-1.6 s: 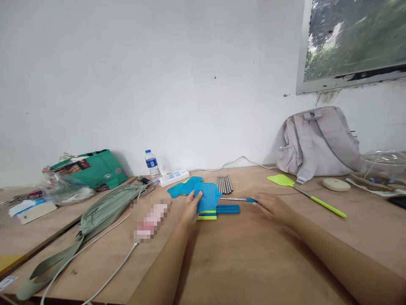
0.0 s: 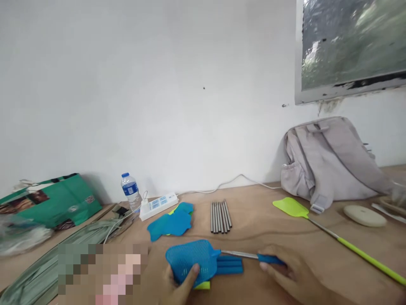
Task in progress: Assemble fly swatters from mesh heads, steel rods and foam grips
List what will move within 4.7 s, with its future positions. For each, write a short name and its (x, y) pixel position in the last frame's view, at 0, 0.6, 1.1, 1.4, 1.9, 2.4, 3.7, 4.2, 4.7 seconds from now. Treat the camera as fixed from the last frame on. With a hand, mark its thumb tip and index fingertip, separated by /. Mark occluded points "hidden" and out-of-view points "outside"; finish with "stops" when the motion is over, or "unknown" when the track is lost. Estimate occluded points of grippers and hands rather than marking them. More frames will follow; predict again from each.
blue mesh swatter head: hidden (201, 265) (194, 266) (189, 265) (206, 255) (193, 262) (165, 263) (159, 260) (158, 258)
telescopic steel rod with blue grip: (252, 256) (258, 260) (254, 258) (253, 261) (265, 260) (259, 267) (257, 248) (270, 247) (270, 242)
right hand: (266, 270)/(259, 261) (270, 268)/(264, 263) (263, 268)/(263, 261) (259, 268)/(265, 266) (270, 267)/(275, 268) (268, 276)/(268, 271) (293, 244)/(296, 245) unknown

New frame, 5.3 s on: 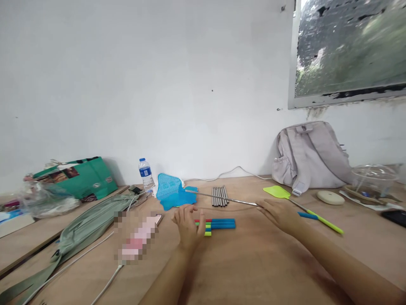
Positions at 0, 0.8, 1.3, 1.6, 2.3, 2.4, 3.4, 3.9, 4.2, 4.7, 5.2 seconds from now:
blue mesh swatter head: (170, 187) (148, 205) (143, 203) (135, 210) (129, 210) (128, 209) (132, 204) (133, 205) (134, 204) (137, 208) (141, 204)
telescopic steel rod with blue grip: (249, 203) (228, 216) (227, 213) (228, 209) (230, 207) (230, 208) (239, 210) (241, 208) (242, 206) (243, 209) (248, 205)
left hand: (200, 210)/(198, 210) (186, 199)/(189, 215) (183, 200)/(180, 212) (177, 202)/(171, 213) (172, 201)/(167, 212) (170, 199)/(166, 211) (169, 199)/(165, 211) (170, 198)/(165, 210) (170, 198)/(165, 209) (169, 200)/(168, 214) (157, 203)/(166, 200)

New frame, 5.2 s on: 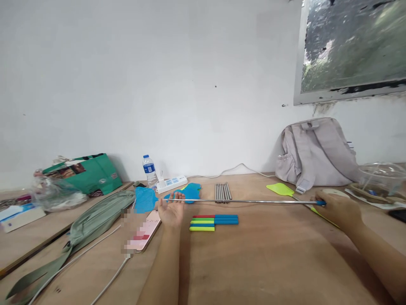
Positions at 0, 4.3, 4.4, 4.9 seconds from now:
blue mesh swatter head: (146, 200) (196, 197) (195, 198) (205, 202)
telescopic steel rod with blue grip: (251, 202) (284, 211) (281, 211) (287, 214)
left hand: (161, 199)/(170, 196) (187, 194)/(184, 190) (188, 194)/(185, 190) (193, 196)/(196, 192)
right hand: (313, 201)/(320, 203) (259, 209)/(262, 209) (250, 211)/(252, 209) unknown

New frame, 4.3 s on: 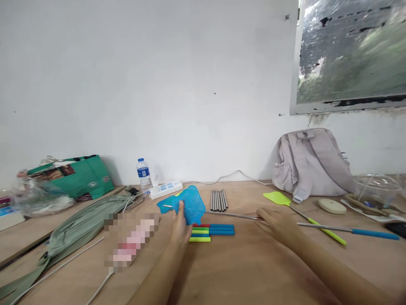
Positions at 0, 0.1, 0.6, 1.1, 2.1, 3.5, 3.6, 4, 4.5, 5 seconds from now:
blue mesh swatter head: (192, 205) (190, 206) (201, 210) (195, 207) (184, 200) (190, 203) (190, 203) (190, 204) (194, 209) (200, 219)
telescopic steel rod with blue grip: (282, 222) (279, 222) (285, 225) (292, 228) (293, 219) (298, 219) (298, 219) (298, 217) (302, 213) (306, 206)
left hand: (182, 201)/(179, 197) (183, 202)/(180, 197) (188, 203)/(191, 199) unknown
right hand: (256, 219)/(259, 220) (247, 222)/(249, 219) unknown

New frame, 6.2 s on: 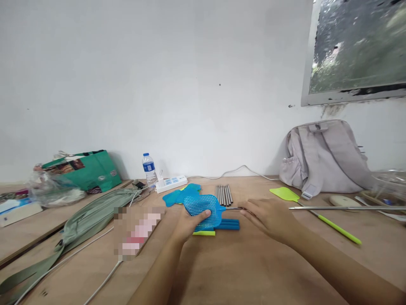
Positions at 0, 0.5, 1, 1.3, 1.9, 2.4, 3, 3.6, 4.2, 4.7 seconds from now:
blue mesh swatter head: (204, 211) (203, 212) (205, 214) (204, 213) (202, 214) (169, 206) (170, 203) (170, 203) (168, 204) (168, 207)
telescopic steel rod with blue grip: (318, 208) (310, 204) (315, 211) (313, 212) (312, 216) (279, 184) (280, 181) (276, 183) (272, 181) (279, 187)
left hand: (211, 211)/(205, 202) (209, 211)/(203, 202) (213, 216)/(208, 210) (213, 216)/(207, 205) (207, 216)/(204, 206) (177, 205)/(173, 195) (178, 201)/(172, 193) (179, 202)/(172, 195) (176, 204)/(170, 195) (174, 206)/(171, 197)
right hand: (244, 213)/(240, 210) (234, 212)/(234, 214) (233, 213)/(228, 215) (231, 215)/(221, 212) (231, 221)/(223, 216) (288, 186)/(296, 189) (292, 182)/(292, 176) (286, 185)/(285, 178) (287, 181)/(285, 178) (351, 156)/(357, 165)

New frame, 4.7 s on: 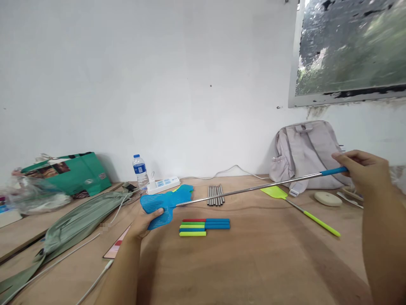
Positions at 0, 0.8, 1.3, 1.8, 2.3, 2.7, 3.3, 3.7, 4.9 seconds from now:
blue mesh swatter head: (158, 209) (171, 206) (176, 205) (192, 212) (194, 213) (197, 214) (257, 174) (276, 188) (275, 189)
telescopic steel rod with blue grip: (268, 186) (254, 182) (239, 189) (236, 199) (239, 198) (243, 214) (298, 197) (307, 210) (307, 211)
left hand: (164, 208)/(161, 199) (178, 205)/(172, 196) (186, 206)/(181, 197) (201, 210)/(198, 206) (202, 211)/(197, 204) (202, 215)/(195, 204) (193, 209)/(191, 209) (189, 208)/(187, 208) (212, 232)/(217, 227)
right hand: (330, 155)/(336, 164) (299, 162)/(310, 168) (269, 172)/(278, 179) (252, 184)/(260, 192) (253, 183)/(262, 191) (262, 216)/(259, 215) (310, 213)/(311, 206) (311, 213)/(313, 213) (233, 205)/(235, 204)

